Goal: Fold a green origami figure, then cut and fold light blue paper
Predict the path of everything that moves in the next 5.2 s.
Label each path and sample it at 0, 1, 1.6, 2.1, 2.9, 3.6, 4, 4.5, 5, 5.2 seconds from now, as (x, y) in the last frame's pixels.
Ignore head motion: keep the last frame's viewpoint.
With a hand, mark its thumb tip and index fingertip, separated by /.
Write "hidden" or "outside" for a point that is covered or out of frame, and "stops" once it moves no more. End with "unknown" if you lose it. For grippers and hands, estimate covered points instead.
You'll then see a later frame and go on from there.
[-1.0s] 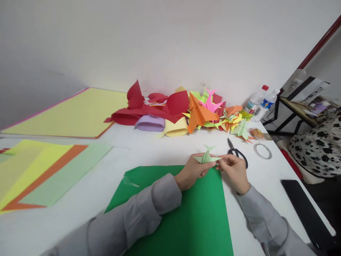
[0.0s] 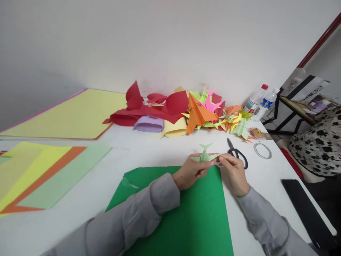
light green origami figure: (205, 157) (205, 155) (209, 151) (215, 170) (214, 163) (216, 160) (209, 169) (222, 155) (208, 166) (201, 162)
left hand: (216, 162)/(217, 161) (215, 160)/(213, 167) (210, 150)/(210, 161) (212, 169)/(202, 178) (212, 160)/(207, 165) (209, 153)/(214, 158) (215, 162)/(215, 167) (213, 166)/(220, 163) (215, 156)/(215, 160) (211, 154)/(209, 161)
right hand: (218, 158)/(215, 160) (216, 160)/(217, 163) (221, 155)/(221, 162) (220, 160)/(219, 164) (217, 164)/(221, 163) (217, 165)/(218, 168) (208, 174)/(210, 175) (223, 163)/(223, 167) (206, 179)/(205, 176) (213, 179)/(213, 176)

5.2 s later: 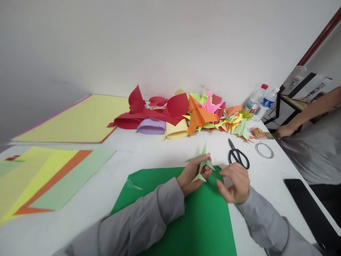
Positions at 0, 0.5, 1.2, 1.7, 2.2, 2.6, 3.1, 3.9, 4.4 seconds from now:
left hand: (212, 154)/(210, 161) (211, 158)/(209, 159) (215, 162)/(212, 159) (215, 160)/(213, 159) (216, 162)/(217, 164) (218, 164)/(218, 166) stops
right hand: (214, 179)/(214, 176) (217, 171)/(211, 169) (216, 169)/(211, 171) (215, 166)/(215, 170) (217, 163)/(220, 165) (217, 165)/(221, 166) stops

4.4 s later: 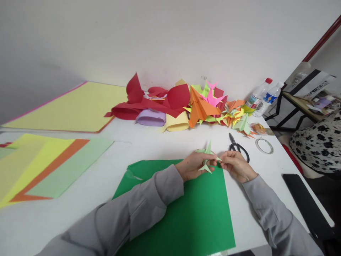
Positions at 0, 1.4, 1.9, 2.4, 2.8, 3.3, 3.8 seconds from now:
left hand: (220, 156)/(218, 160) (217, 153)/(215, 155) (218, 153)/(216, 155) (217, 152)/(216, 153) (215, 151)/(214, 154) (218, 150)/(214, 152) (220, 155)/(215, 155)
right hand: (218, 160)/(222, 161) (218, 155)/(221, 155) (218, 156)/(220, 154) (218, 155)/(221, 151) (220, 153)/(220, 151) (218, 155)/(219, 157) (218, 157)/(218, 158)

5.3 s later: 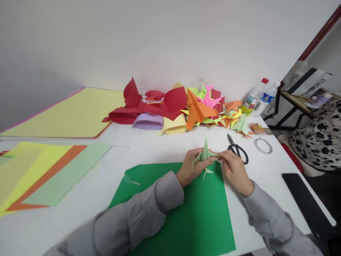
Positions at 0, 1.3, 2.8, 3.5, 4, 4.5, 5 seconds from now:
light green origami figure: (206, 156) (204, 154) (205, 154) (202, 152) (204, 152) (211, 151) (211, 153)
left hand: (217, 159)/(217, 157) (216, 158)/(215, 158) (217, 160)/(213, 159) (214, 155)/(211, 155) (216, 153)/(214, 152) (203, 141)/(216, 146) (212, 147)/(216, 151)
right hand: (224, 159)/(213, 158) (217, 160)/(215, 158) (216, 158)/(217, 164) (219, 155)/(216, 160) (218, 154)/(219, 161) (225, 147)/(227, 156) (224, 152)/(221, 154)

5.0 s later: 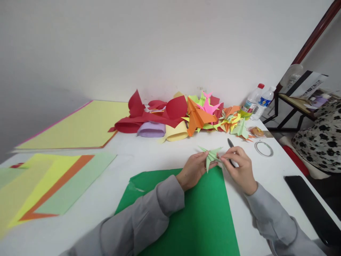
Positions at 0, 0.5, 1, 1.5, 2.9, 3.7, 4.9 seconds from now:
light green origami figure: (211, 157) (216, 158) (217, 159) (216, 162) (214, 163) (214, 161) (211, 160)
left hand: (212, 152)/(216, 155) (217, 157)/(217, 164) (216, 163)/(215, 158) (215, 163)/(217, 162) (213, 164)/(213, 165) (213, 161)/(211, 164) (213, 159)/(211, 162)
right hand: (223, 156)/(222, 158) (221, 159)/(219, 159) (223, 158)/(218, 161) (222, 159)/(218, 161) (220, 161)/(218, 164) (217, 162)/(219, 159) (231, 153)/(228, 150)

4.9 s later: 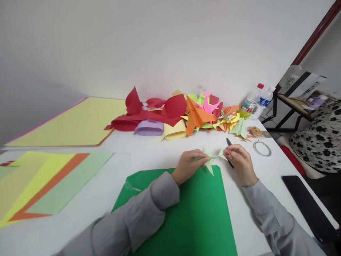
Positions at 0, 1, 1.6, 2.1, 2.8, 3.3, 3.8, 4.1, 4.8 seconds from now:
light green origami figure: (210, 159) (211, 162) (212, 163) (218, 173) (217, 169) (215, 165) (216, 165) (215, 166) (216, 159)
left hand: (212, 158)/(210, 162) (213, 161)/(211, 164) (214, 163)/(212, 166) (219, 174)/(219, 176) (215, 164)/(214, 164) (214, 163)/(213, 154) (215, 164)/(210, 146) (215, 166)/(213, 161) (213, 160)/(213, 152)
right hand: (230, 153)/(227, 150) (222, 156)/(223, 151) (227, 149)/(223, 149) (215, 165)/(221, 170) (216, 159)/(222, 167) (215, 161)/(221, 167) (215, 159)/(221, 167) (215, 159)/(220, 165) (216, 159)/(215, 160)

